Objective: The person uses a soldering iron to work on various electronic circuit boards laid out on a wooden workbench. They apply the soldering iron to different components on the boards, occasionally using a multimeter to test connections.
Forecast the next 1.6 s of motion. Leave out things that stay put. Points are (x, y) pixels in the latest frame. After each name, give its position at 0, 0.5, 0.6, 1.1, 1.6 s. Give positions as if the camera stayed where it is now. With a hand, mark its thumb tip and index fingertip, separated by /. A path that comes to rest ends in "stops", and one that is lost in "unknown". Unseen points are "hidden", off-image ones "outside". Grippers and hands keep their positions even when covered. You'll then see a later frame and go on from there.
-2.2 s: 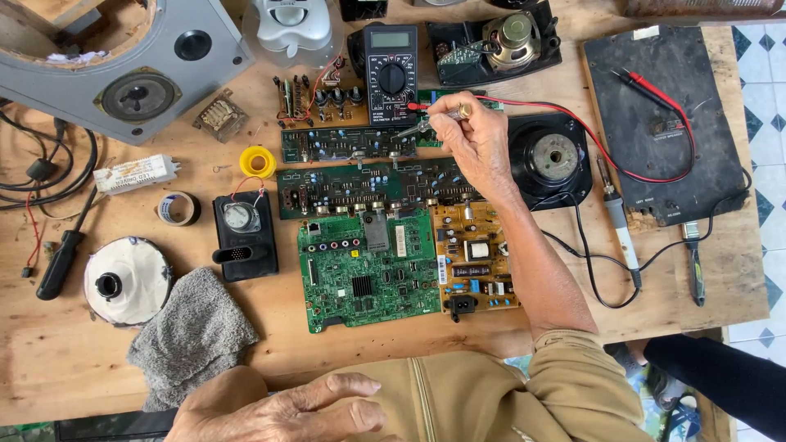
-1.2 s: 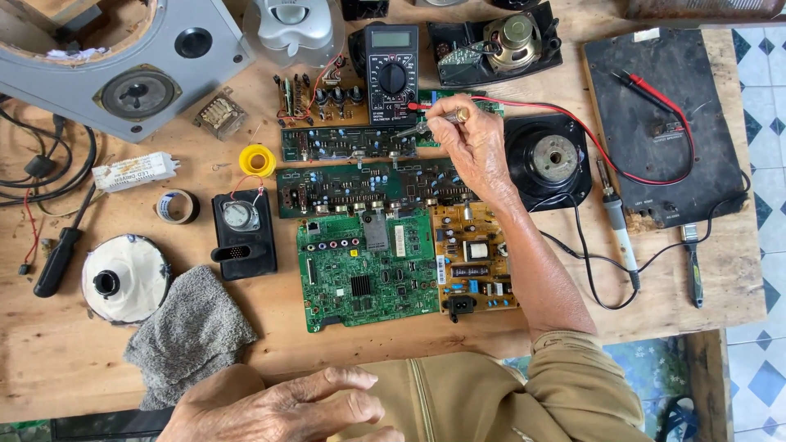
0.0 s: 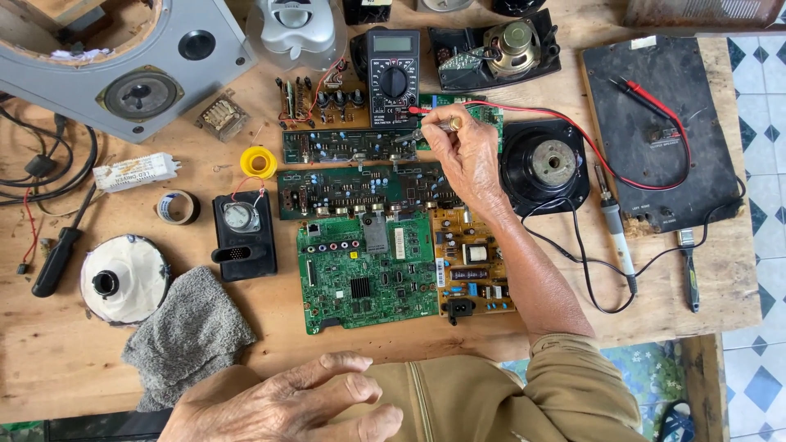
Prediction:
left hand: (345, 440)/(389, 411) (339, 430)/(383, 405) (339, 425)/(386, 402) (348, 427)/(388, 394) (345, 421)/(386, 395)

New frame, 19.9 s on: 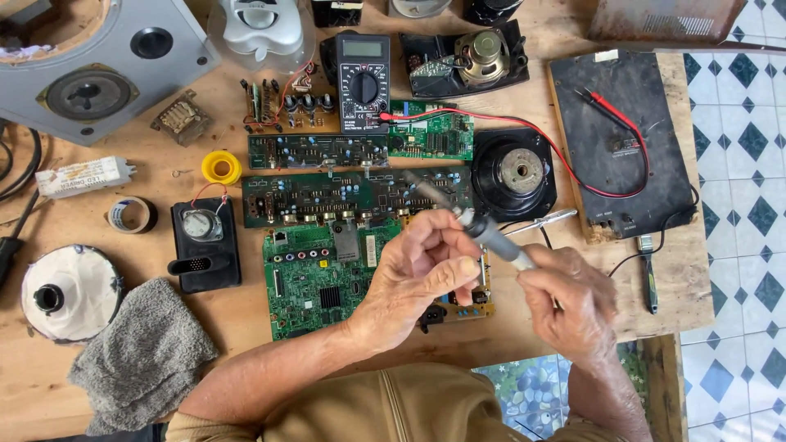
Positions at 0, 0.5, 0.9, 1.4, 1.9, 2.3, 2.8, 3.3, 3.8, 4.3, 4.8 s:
white and grey soldering iron: (489, 236) (487, 214) (579, 146) (539, 108) (531, 101) stops
left hand: (472, 266)/(479, 231) (472, 217)/(469, 204) (489, 205)/(495, 187) (420, 81)/(432, 48) (433, 74)/(446, 46) (437, 59)/(442, 56) stops
right hand: (523, 276)/(533, 270) (483, 278)/(488, 228) (558, 140)/(546, 116) (518, 97)/(508, 88) (503, 87)/(498, 78) (508, 88)/(504, 76) (504, 89)/(500, 76) stops

